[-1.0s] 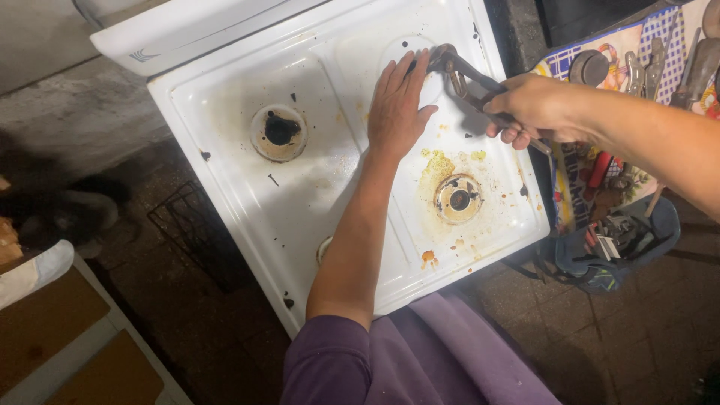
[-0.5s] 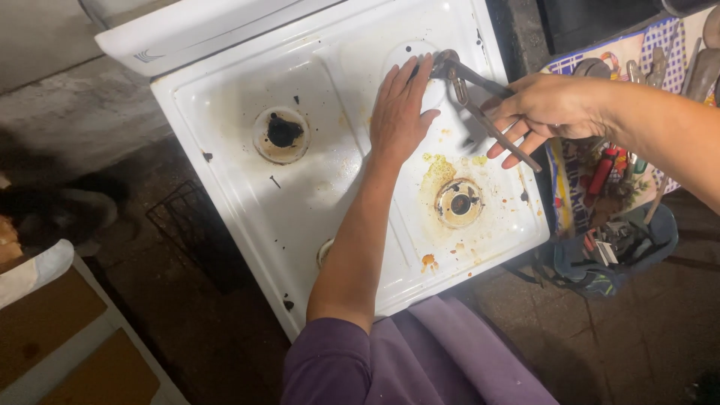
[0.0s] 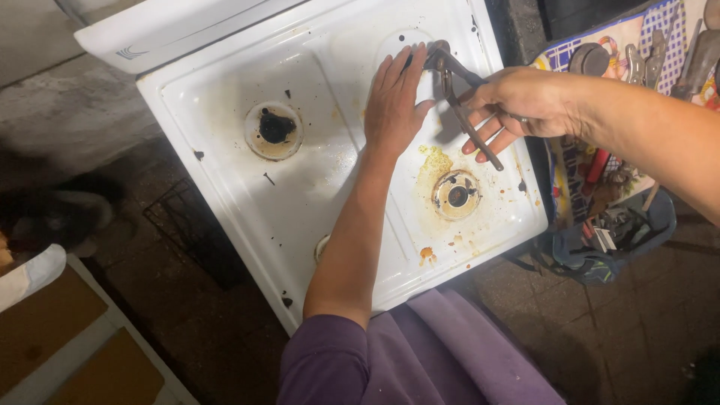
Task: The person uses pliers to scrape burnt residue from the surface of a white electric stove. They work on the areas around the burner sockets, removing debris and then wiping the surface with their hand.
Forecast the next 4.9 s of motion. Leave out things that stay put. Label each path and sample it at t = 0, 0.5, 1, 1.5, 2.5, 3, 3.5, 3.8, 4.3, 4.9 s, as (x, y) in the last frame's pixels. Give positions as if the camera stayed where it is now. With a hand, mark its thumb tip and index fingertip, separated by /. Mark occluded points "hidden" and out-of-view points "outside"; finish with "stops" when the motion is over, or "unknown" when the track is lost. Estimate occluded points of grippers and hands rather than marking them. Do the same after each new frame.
metal tongue-and-groove pliers: (464, 92) (491, 86) (494, 93) (473, 96) (530, 158) (530, 248) (520, 246) (527, 254) (521, 252) (521, 256)
left hand: (432, 103)/(422, 47) (433, 106)/(418, 46) (432, 105)/(417, 47) (431, 105)/(418, 46) (422, 72)/(424, 62) (407, 78)/(419, 63) (434, 63)/(441, 56) (427, 63)/(434, 63) (431, 65)/(438, 60) (442, 63)/(427, 70)
right hand: (473, 102)/(462, 121) (494, 104)/(499, 106) (507, 114)/(500, 118) (485, 110)/(475, 119) (544, 183)/(537, 195) (541, 280)/(526, 258) (526, 280)/(510, 262) (532, 280)/(514, 264) (527, 283)/(510, 265) (527, 287)/(510, 268)

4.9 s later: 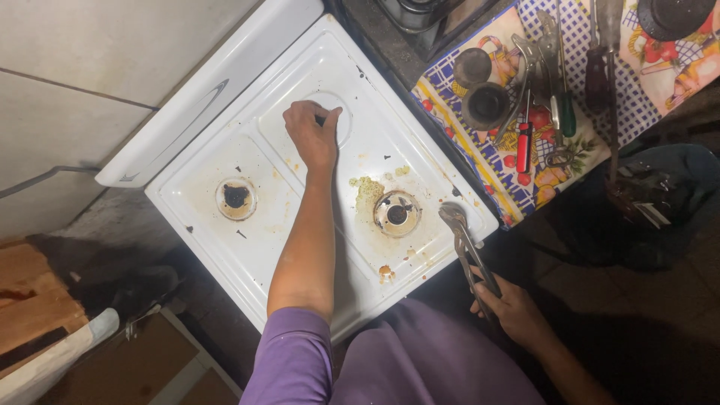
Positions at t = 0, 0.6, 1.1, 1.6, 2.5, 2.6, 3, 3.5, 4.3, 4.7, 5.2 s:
metal tongue-and-groove pliers: (470, 256) (483, 255) (577, 88) (578, 72) stops
left hand: (338, 110)/(327, 119) (346, 107)/(335, 114) (327, 143)/(325, 140) (230, 318)/(216, 317) (254, 283)/(249, 289) (253, 284)/(248, 292) (238, 286)/(245, 293) (235, 287)/(245, 298) (228, 288)/(243, 290) (245, 281)/(247, 286) (242, 282)/(243, 287)
right hand: (479, 287)/(468, 270) (490, 287)/(478, 270) (575, 133)/(601, 103) (510, 148)/(510, 126) (429, 134)/(441, 131) (427, 133)/(438, 130) (427, 132)/(437, 129) (440, 128)/(441, 131) (412, 124)/(431, 120) (417, 119)/(430, 117) (419, 120)/(430, 120)

